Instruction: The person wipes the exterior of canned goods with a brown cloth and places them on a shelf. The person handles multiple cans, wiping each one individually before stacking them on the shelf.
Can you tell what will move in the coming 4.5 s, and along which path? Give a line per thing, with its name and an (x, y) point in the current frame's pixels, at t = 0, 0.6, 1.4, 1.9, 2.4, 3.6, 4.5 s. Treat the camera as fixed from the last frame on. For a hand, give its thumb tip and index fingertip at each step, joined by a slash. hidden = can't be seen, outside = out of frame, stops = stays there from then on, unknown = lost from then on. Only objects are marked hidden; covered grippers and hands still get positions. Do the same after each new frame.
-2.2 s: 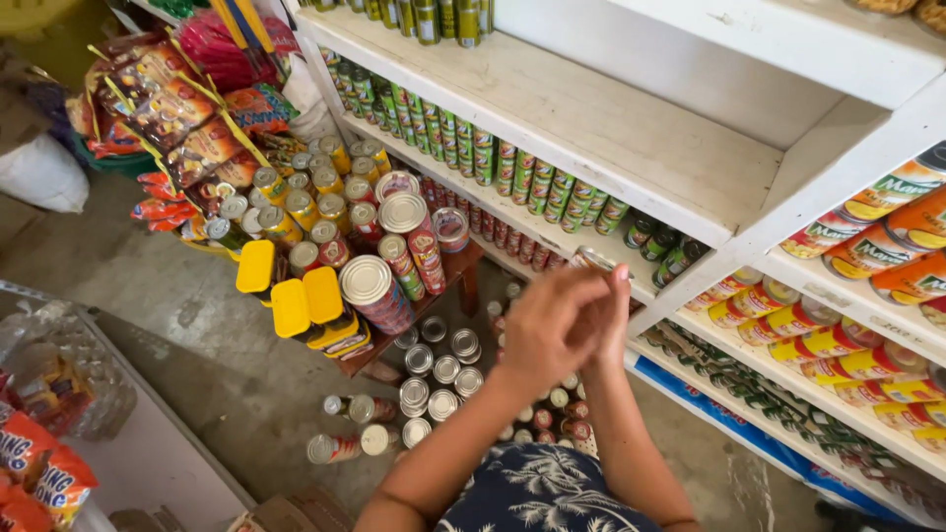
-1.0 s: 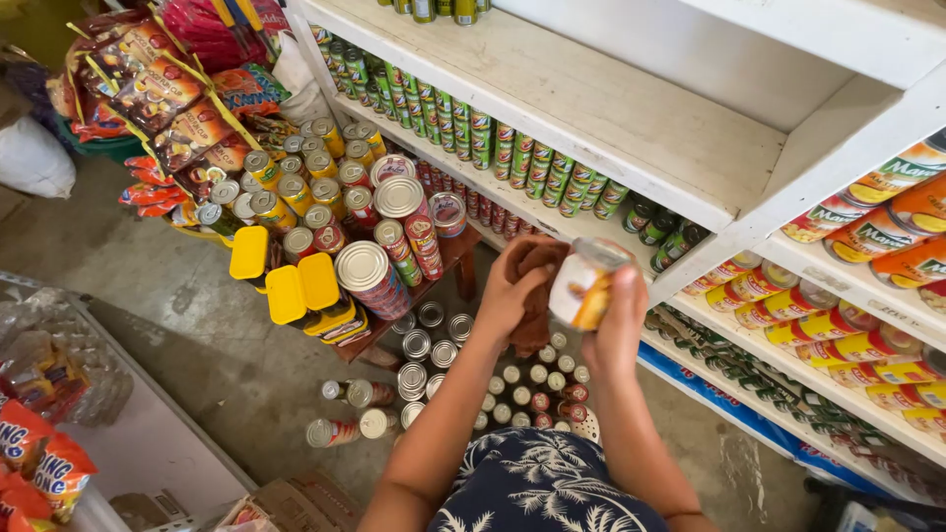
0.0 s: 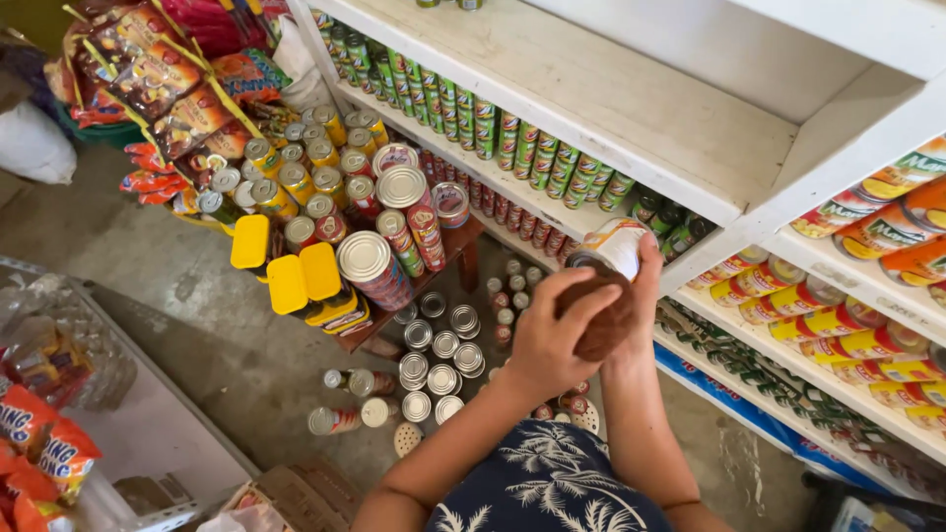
brown cloth: (600, 313) (565, 285) (580, 304) (563, 324) (564, 299) (540, 290) (525, 305)
yellow-labelled garbanzo can: (610, 256) (631, 265) (603, 276) (591, 284) (588, 281) (583, 281) (602, 281)
left hand: (608, 324)/(604, 282) (581, 296)/(574, 257) (605, 325)/(599, 275) (559, 335)/(582, 306) (570, 308)/(586, 289) (560, 306)/(559, 282) (541, 314)/(530, 270)
right hand: (654, 235)/(601, 235) (659, 241)/(621, 239) (589, 270)/(605, 242) (564, 285)/(585, 255) (567, 283)/(577, 248) (568, 284)/(569, 253) (604, 278)/(611, 240)

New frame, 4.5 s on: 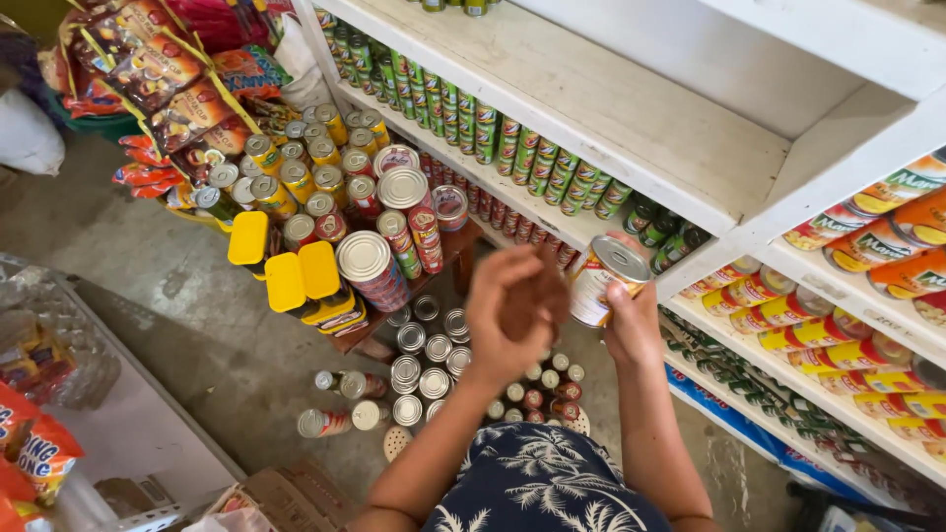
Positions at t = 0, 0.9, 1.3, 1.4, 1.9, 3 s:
brown cloth: (534, 301) (537, 300) (578, 301) (567, 294) (540, 301) (579, 320)
yellow-labelled garbanzo can: (608, 281) (616, 277) (616, 287) (611, 292) (583, 276) (617, 238)
left hand: (550, 311)/(540, 266) (554, 282)/(540, 248) (586, 266)/(596, 256) (575, 249)/(587, 240) (546, 262)/(539, 251) (606, 268)/(598, 231)
right hand: (610, 277)/(616, 241) (646, 259)/(603, 243) (648, 275)/(604, 260) (657, 280)/(611, 261) (559, 286)/(606, 251) (651, 268)/(665, 177)

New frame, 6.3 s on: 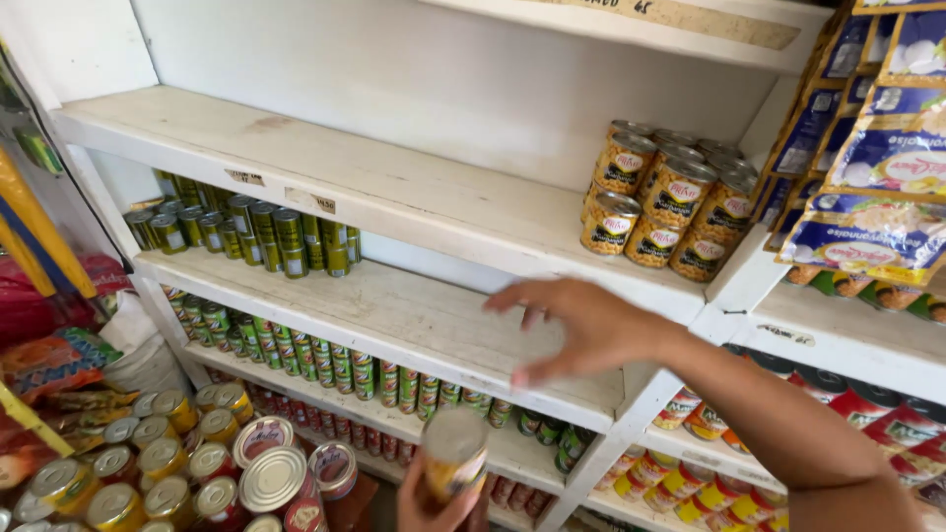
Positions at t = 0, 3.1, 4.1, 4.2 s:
brown cloth: (470, 517) outside outside outside
left hand: (477, 488)/(444, 442) outside outside outside
right hand: (518, 389)/(486, 312) (401, 436)/(407, 410) outside outside

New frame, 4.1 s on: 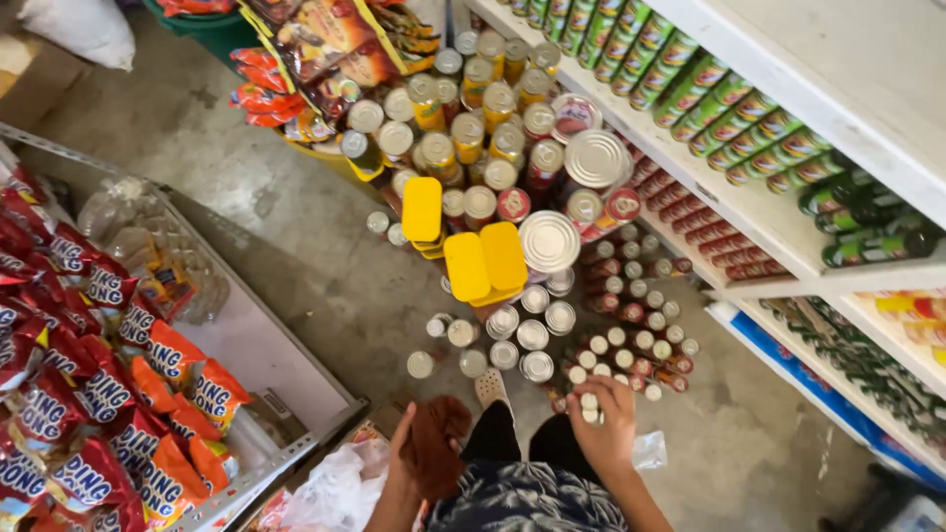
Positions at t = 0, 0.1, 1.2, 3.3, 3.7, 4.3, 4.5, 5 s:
brown cloth: (436, 443) (432, 439) (397, 457) (375, 142) (537, 202) (601, 233) (590, 243) (656, 257)
yellow-labelled garbanzo can: hidden hidden hidden (433, 138) (609, 236) (681, 292) (662, 311) (692, 290)
left hand: (413, 405)/(448, 404) (411, 400)/(446, 401) (368, 418)/(376, 419) (422, 165)/(397, 127) (569, 247)/(577, 198) (632, 290)/(642, 253) (621, 296)/(620, 254) (688, 257)/(709, 217)
right hand: (573, 394)/(577, 390) (585, 397)/(590, 394) (635, 455)/(645, 448) unknown

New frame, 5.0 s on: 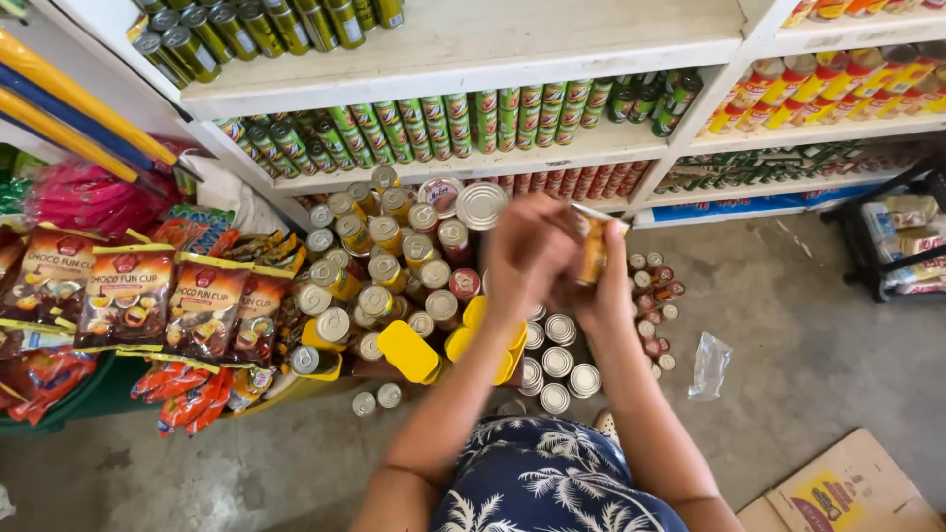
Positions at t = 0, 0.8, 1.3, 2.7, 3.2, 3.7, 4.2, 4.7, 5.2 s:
brown cloth: (553, 259) (556, 253) (545, 257) (543, 282) (545, 312) (564, 311) (578, 307) (590, 296) (599, 263)
yellow-labelled garbanzo can: (593, 247) (596, 250) (593, 250) (585, 268) (586, 276) (607, 285) (653, 246) (626, 257) (621, 267)
left hand: (569, 242)/(556, 209) (573, 234)/(580, 212) (556, 232)/(569, 216) (556, 221)/(563, 219) (568, 298)/(565, 275) (570, 239)/(587, 247) (598, 234)/(608, 252) (611, 324)/(625, 286) (582, 279)/(605, 244)
right hand: (617, 215)/(582, 221) (627, 238)/(586, 219) (621, 236)/(607, 227) (607, 240)/(585, 233) (579, 274)/(582, 262) (568, 294)/(625, 249) (602, 261)/(681, 212) (605, 253)/(645, 221) (583, 279)/(614, 232)

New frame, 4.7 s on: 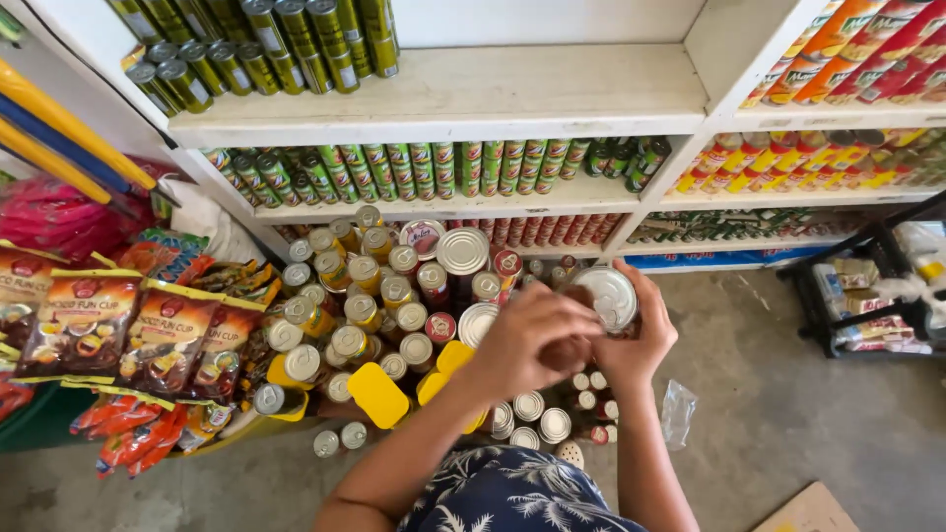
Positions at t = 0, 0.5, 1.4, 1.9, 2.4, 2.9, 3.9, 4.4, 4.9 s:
brown cloth: (566, 340) (576, 307) (558, 329) (524, 290) (570, 314) (532, 308) outside outside outside
yellow-labelled garbanzo can: (602, 301) (596, 310) (580, 304) (606, 292) (616, 278) (592, 285) (843, 15) outside outside
left hand: (585, 369)/(600, 332) (559, 321)/(581, 289) (560, 347)/(565, 319) (541, 290)/(533, 278) (582, 304)/(587, 291) (547, 279)/(543, 272) outside outside outside
right hand: (582, 297)/(621, 268) (560, 320)/(591, 277) (565, 307)/(582, 280) (580, 302)/(627, 265) (639, 264)/(598, 258) (599, 279)/(596, 267) (785, 29)/outside outside outside

